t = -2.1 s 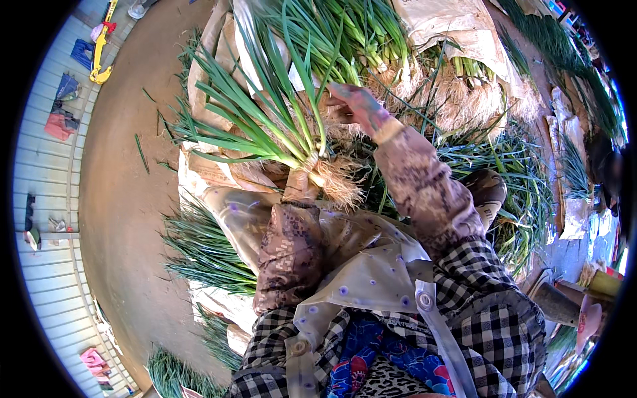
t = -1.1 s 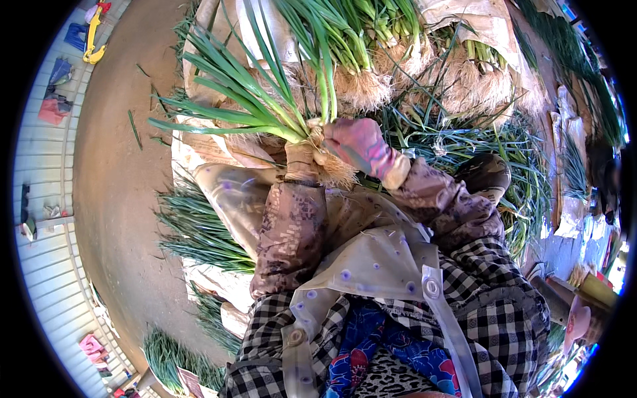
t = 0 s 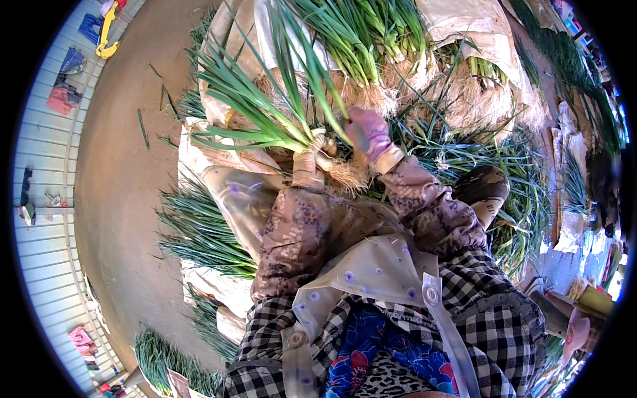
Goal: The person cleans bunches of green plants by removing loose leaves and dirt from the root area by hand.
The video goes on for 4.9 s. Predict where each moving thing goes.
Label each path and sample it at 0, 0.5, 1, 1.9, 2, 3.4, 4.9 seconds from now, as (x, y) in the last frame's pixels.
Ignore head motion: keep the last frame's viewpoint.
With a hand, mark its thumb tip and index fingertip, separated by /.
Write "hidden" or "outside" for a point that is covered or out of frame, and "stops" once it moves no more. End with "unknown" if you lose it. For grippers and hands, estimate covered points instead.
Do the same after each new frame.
bunch of green garlic plants: (279, 127) (280, 118) (286, 114) (297, 119) (296, 121) (282, 123) (313, 121)
left hand: (323, 132)/(325, 128) (312, 116)/(314, 112) (324, 118)/(323, 116) (330, 129)/(327, 123) (330, 130)/(326, 124) (325, 134)/(327, 127) (339, 146)/(340, 142)
right hand: (346, 116)/(347, 113) (404, 87)/(399, 91) (352, 130)/(349, 131) (376, 95)/(369, 93) (377, 94)/(370, 91) (386, 155)/(387, 158) (335, 90)/(335, 91)

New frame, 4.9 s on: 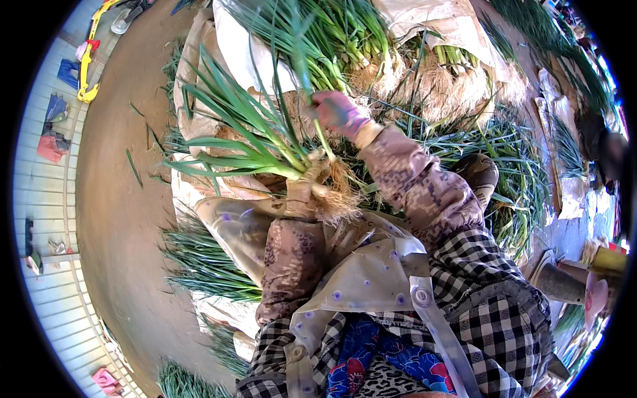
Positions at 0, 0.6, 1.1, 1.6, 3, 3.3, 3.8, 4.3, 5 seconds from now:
bunch of green garlic plants: (277, 154) (234, 142) (249, 165) (237, 177) (253, 171) (246, 174) (258, 172) (247, 166) (194, 128)
single green garlic stalk: hidden hidden hidden hidden hidden (322, 110) (304, 122) (398, 110) hidden
left hand: (308, 172)/(308, 168) (268, 142)/(271, 130) (282, 164)/(285, 163) (277, 158)/(284, 153) (300, 179)/(299, 173) (289, 174)/(292, 174) (299, 174)/(302, 170) (274, 169)/(281, 170) (228, 121)/(234, 120)
right hand: (290, 119)/(291, 120) (324, 110)/(334, 103) (293, 94)/(290, 98) (347, 173)/(345, 168) (283, 140)/(279, 139) (323, 131)/(319, 132) (298, 143)/(294, 148) (401, 113)/(393, 115) (458, 117)/(460, 111)

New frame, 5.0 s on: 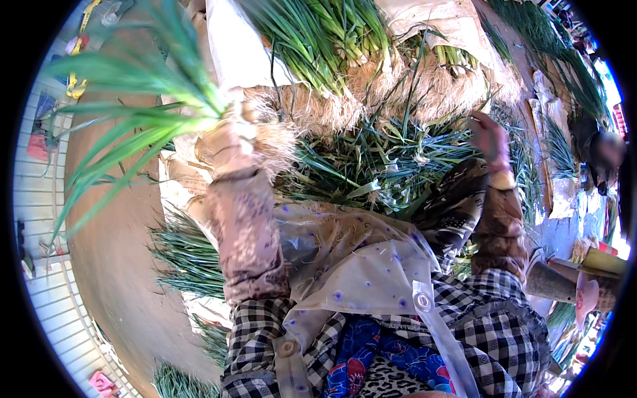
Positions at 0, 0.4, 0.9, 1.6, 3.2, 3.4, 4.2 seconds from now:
bunch of green garlic plants: (194, 109) (247, 97) (259, 127) (274, 146) (269, 148) stops
left hand: (232, 103)/(238, 102) (294, 111)/(296, 116) (311, 136)/(312, 135) (317, 151)/(316, 149) (297, 150)/(305, 150) (287, 161)/(296, 164) (301, 160)/(310, 163)
right hand: (470, 121)/(471, 115) (350, 106)/(357, 104) (319, 148)/(319, 145) (326, 111)/(328, 116) (330, 151)/(321, 144) (305, 196)/(308, 195) (305, 129)/(306, 134)

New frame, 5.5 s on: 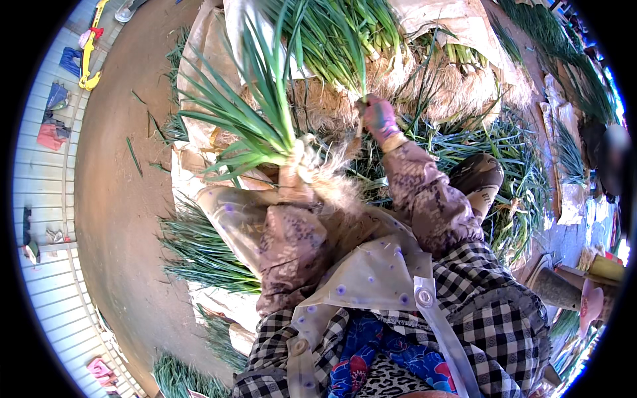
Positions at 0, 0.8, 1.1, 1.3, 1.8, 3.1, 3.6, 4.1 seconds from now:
bunch of green garlic plants: (271, 137) (240, 133) (261, 142) (268, 137) (273, 148) (284, 142) (283, 146) (278, 147)
left hand: (303, 145)/(308, 136) (275, 136)/(280, 118) (297, 150)/(299, 142) (308, 147)/(311, 145) (314, 164)/(313, 163) (318, 151)/(321, 151) (313, 153)/(321, 154) (309, 161)/(318, 162)
right hand: (353, 106)/(355, 105) (350, 80)/(355, 74) (323, 126)/(330, 122) (318, 143)/(318, 136) (285, 74)/(286, 82) (322, 122)/(324, 124) (342, 108)/(341, 103) (380, 32)/(377, 35)

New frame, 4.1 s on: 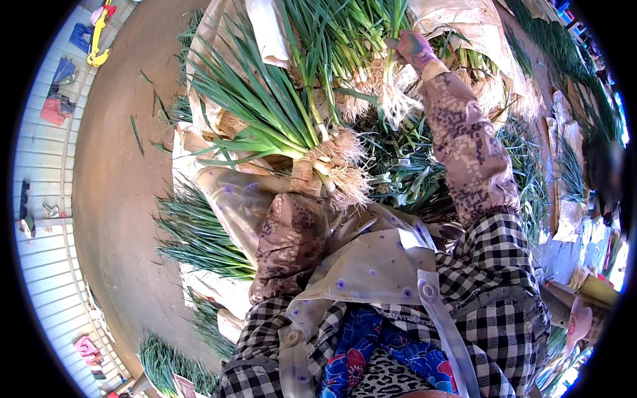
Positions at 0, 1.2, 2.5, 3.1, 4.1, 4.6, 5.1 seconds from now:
bunch of green garlic plants: (287, 129) (283, 130) (256, 142) (257, 149) (285, 127) (258, 140) (225, 136)
left hand: (316, 147)/(325, 148) (314, 149)/(313, 145) (296, 153)/(297, 148) (297, 165)/(299, 159) (313, 131)/(317, 126) (308, 153)/(309, 140) (261, 132)/(264, 115)
right hand: (401, 29)/(398, 31) (326, 135)/(325, 132) (318, 123)/(319, 122) (286, 137)/(283, 126) (480, 164)/(481, 154) (324, 162)/(319, 152) (352, 138)/(346, 125)

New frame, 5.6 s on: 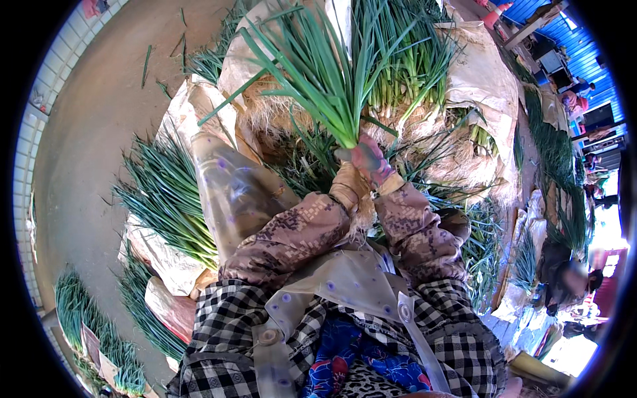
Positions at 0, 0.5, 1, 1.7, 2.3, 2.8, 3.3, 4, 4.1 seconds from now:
bunch of green garlic plants: (340, 114) (401, 120) (427, 116) (422, 123) (404, 126) (400, 123) (383, 116) (337, 107) (345, 106)
left hand: (359, 155)/(363, 153) (358, 181)/(369, 167) (250, 110)/(242, 97) (309, 192)/(316, 188) (392, 185)/(393, 174) (364, 185)/(368, 149) (381, 240)/(377, 233) (357, 147)/(357, 146) (360, 149)/(362, 136)
right hand: (340, 155)/(341, 122) (400, 108)/(385, 95) (435, 97)/(424, 84) (430, 101)/(415, 89) (406, 106)/(387, 96) (402, 106)/(388, 98) (380, 102)/(371, 99) (358, 129)/(355, 109) (382, 139)/(377, 131)

